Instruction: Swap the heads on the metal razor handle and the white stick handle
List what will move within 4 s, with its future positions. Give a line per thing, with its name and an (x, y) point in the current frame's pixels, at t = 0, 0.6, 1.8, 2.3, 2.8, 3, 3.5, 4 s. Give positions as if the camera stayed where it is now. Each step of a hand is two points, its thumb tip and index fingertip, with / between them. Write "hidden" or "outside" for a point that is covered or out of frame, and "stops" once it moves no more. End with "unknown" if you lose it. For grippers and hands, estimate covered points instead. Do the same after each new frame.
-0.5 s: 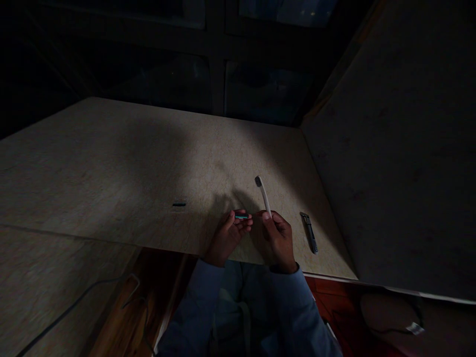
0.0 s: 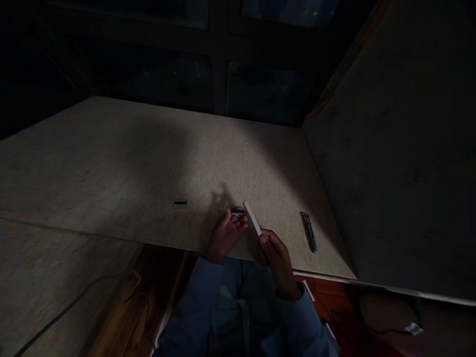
white toothbrush: (256, 225) (245, 231) (255, 226) (249, 231) (247, 232) (255, 227) stops
right hand: (262, 236)/(254, 236) (250, 240)/(243, 246) (260, 236)/(256, 248) (254, 239)/(251, 250) (254, 241)/(249, 249) (259, 237)/(255, 249) (264, 239)/(258, 249) (263, 240)/(258, 249)

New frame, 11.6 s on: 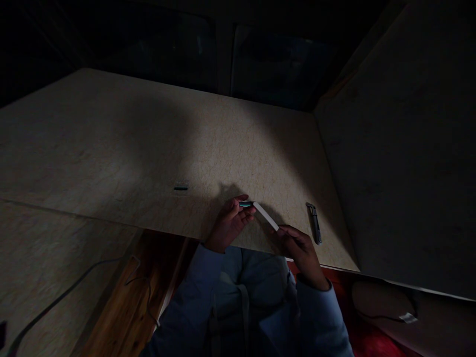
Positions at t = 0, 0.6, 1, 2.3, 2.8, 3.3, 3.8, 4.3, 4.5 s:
white toothbrush: (272, 222) (272, 219) (274, 215) (275, 212) (259, 200) (259, 200) (257, 196) (246, 203) (246, 202)
left hand: (240, 201)/(247, 198) (240, 202)/(246, 199) (240, 202)/(247, 199) (253, 209)/(247, 199) (255, 220)/(246, 208) (258, 221)/(248, 208) (237, 204)/(256, 221) (241, 205)/(252, 221) (243, 206)/(249, 220)
right hand: (279, 233)/(271, 235) (279, 230)/(272, 233) (281, 226)/(275, 232) (276, 225)/(272, 230) (260, 209)/(256, 215) (258, 211)/(262, 223) (258, 209)/(258, 215) (250, 215)/(248, 217) (249, 214)/(249, 217)

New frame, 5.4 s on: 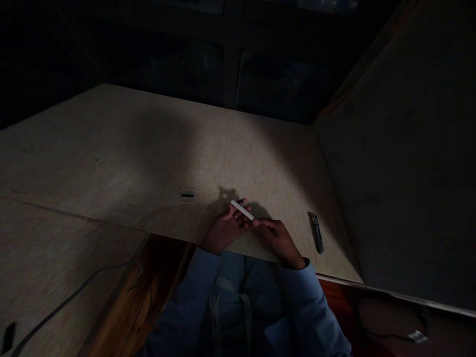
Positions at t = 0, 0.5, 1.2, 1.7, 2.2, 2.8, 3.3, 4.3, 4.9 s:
white toothbrush: (250, 216) (256, 215) (258, 217) (259, 218) (259, 219) (261, 219) (258, 221) (268, 217) (268, 216)
right hand: (255, 224)/(252, 233) (259, 221)/(256, 233) (262, 225)/(258, 238) (262, 226)/(260, 241) (262, 227)/(258, 240) (264, 227)/(261, 242) (261, 230)/(257, 242) (270, 224)/(262, 233) (270, 223)/(262, 232)

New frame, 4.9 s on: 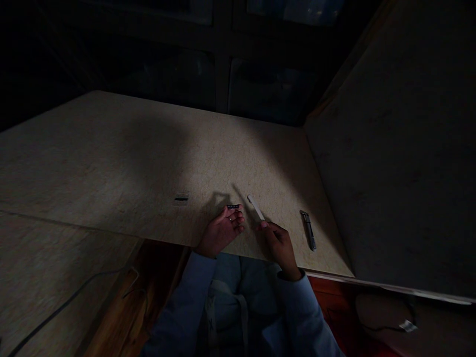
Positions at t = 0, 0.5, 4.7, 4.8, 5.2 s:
white toothbrush: (261, 216) (261, 216) hidden hidden (319, 237)
dark razor cartridge with teal strip: (233, 206) (233, 207) (330, 235) stops
left hand: (228, 207)/(239, 208) (230, 207)/(238, 208) (323, 257)/(327, 253) unknown

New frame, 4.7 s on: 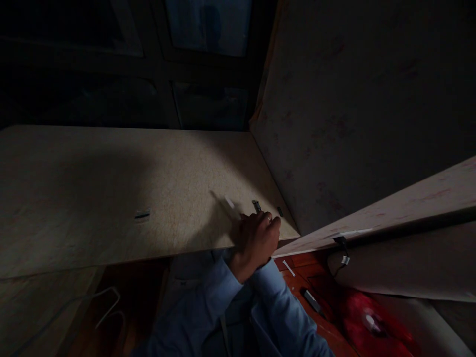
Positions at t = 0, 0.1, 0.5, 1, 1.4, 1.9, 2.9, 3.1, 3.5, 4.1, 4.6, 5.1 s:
razor cartridge in clear plastic case: (142, 215) (142, 215) (142, 215) (142, 215) (142, 215) (142, 215) (150, 216) (168, 214) (207, 213) (225, 218) (234, 218) (260, 210)

